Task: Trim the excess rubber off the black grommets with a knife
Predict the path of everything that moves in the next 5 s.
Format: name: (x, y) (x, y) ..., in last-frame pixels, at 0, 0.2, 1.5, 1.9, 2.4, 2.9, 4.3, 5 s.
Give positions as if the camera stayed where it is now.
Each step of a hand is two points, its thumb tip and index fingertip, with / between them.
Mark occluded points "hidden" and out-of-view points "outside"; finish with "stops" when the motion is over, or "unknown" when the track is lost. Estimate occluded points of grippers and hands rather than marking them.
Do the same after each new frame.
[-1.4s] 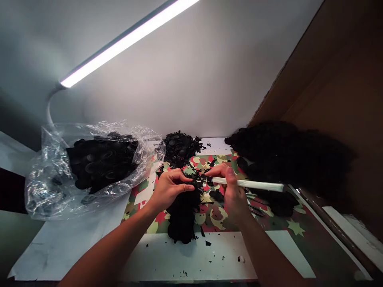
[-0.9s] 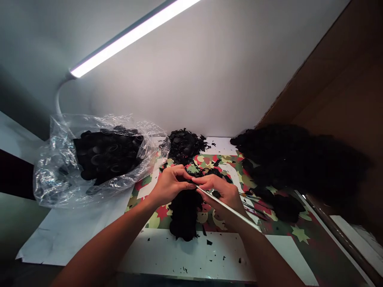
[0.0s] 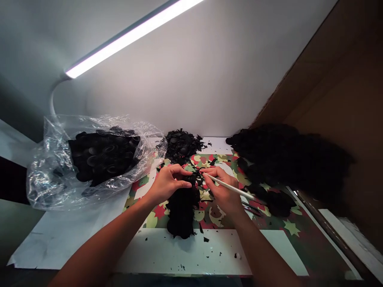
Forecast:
white-handled knife: (228, 187) (232, 181) (196, 197) (195, 196) (193, 195) (192, 194) (225, 180) (242, 176)
left hand: (193, 185)/(192, 177) (193, 183)/(195, 174) (197, 183)/(195, 180) (200, 184)/(197, 188) (194, 183)/(190, 184) (196, 184)/(193, 188) (200, 189)/(195, 175) (194, 181)/(191, 181)
right hand: (205, 174)/(205, 179) (206, 173)/(209, 181) (204, 181)/(203, 186) (206, 184)/(207, 178) (218, 168)/(214, 167) (203, 184)/(200, 186) (201, 174)/(201, 187) (229, 166)/(208, 176)

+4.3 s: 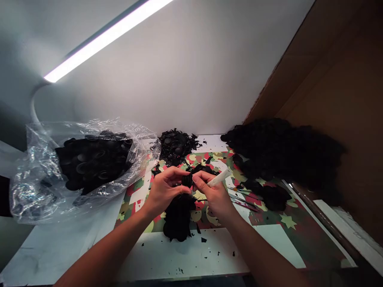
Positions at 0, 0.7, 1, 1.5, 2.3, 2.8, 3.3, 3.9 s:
white-handled knife: (217, 179) (224, 172) (217, 197) (214, 201) (222, 196) (220, 200) (229, 192) (232, 192)
left hand: (193, 190)/(188, 176) (187, 182)/(184, 182) (187, 182)/(184, 182) (186, 182)/(184, 182) (184, 181)/(182, 180) (184, 180)/(182, 179) (182, 177)/(180, 176) (180, 170)/(184, 168)
right hand: (193, 175)/(194, 188) (220, 165)/(201, 176) (195, 185)/(197, 189) (195, 189)/(192, 193) (196, 183)/(198, 190) (195, 186)/(195, 192) (200, 174)/(199, 179) (200, 175)/(200, 181)

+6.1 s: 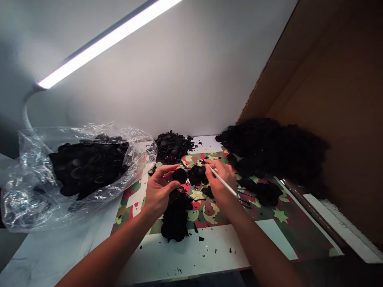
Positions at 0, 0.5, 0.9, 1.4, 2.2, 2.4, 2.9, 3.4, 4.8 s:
white-handled knife: (223, 183) hidden (210, 185) (204, 215) stops
black rubber grommet: (180, 176) (181, 174) (183, 177) (186, 186) (187, 188) (187, 186) (186, 184) (186, 183) (183, 183)
thin metal tool: hidden hidden hidden (233, 201) (196, 197) (193, 196) (192, 193) (190, 191) (189, 191)
left hand: (182, 182)/(176, 169) (181, 179)/(179, 168) (179, 176)/(180, 168) (184, 192)/(185, 176) (186, 196)/(187, 177) (187, 194)/(188, 177) (187, 191)/(187, 174) (185, 188)/(186, 172) (184, 189)/(182, 175)
right hand: (206, 167)/(205, 171) (214, 170)/(197, 180) (208, 189)/(209, 183) (233, 202)/(228, 198) (200, 203)/(189, 191) (197, 202)/(187, 192) (195, 198)/(186, 189) (193, 195)/(185, 186) (193, 195)/(186, 184)

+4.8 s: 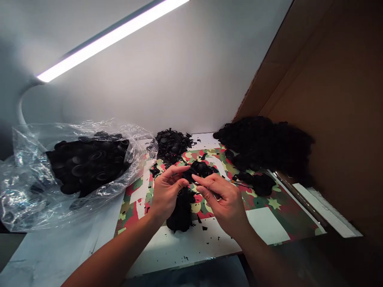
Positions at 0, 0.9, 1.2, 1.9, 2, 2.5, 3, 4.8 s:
black rubber grommet: (189, 175) (186, 175) (186, 175) (204, 179) (219, 184) (265, 235) (255, 236) (80, 157)
thin metal tool: (196, 182) (191, 181) (190, 181) (226, 182) (230, 185) hidden hidden hidden
left hand: (190, 180)/(187, 168) (189, 181)/(184, 169) (189, 181)/(184, 170) (202, 185)/(201, 170) (216, 192)/(211, 173) (265, 248)/(248, 211) (245, 237)/(238, 210) unknown
right hand: (200, 186)/(192, 175) (194, 183)/(186, 176) (194, 183)/(186, 178) (225, 182)/(222, 176) (230, 184)/(229, 182) outside (277, 280)/(263, 285) unknown

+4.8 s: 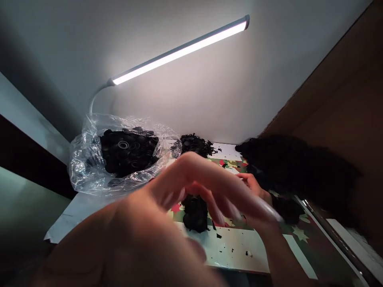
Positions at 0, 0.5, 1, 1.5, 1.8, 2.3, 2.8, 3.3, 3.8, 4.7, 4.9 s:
white-handled knife: hidden (231, 186) (243, 184) (223, 199) (223, 201) (220, 192) (208, 197) (198, 203) (206, 203) (226, 204) (225, 205)
black rubber grommet: hidden (192, 183) (198, 174) (197, 176) (198, 177) (202, 178) (200, 178) (200, 178) (178, 157) hidden hidden

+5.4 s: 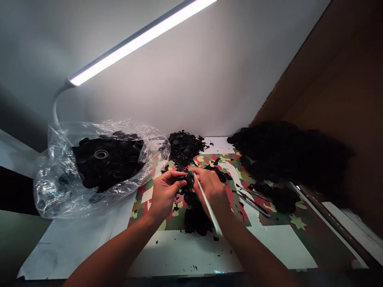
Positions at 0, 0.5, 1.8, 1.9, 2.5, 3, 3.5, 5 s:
white-handled knife: (208, 205) (228, 204) (227, 174) (220, 172) (198, 206) (217, 175) hidden (226, 187)
left hand: (188, 181)/(185, 176) (187, 180)/(183, 175) (191, 183)/(187, 167) (193, 185)/(190, 171) (192, 182)/(192, 169) (195, 190)/(191, 175) (192, 185)/(189, 182) (190, 187)/(186, 183)
right hand: (200, 179)/(193, 179) (198, 185)/(199, 191) (205, 183)/(203, 185) (202, 178)/(201, 184) (195, 184)/(191, 188) (194, 180)/(194, 188) (195, 183)/(193, 178) (199, 180)/(197, 179)

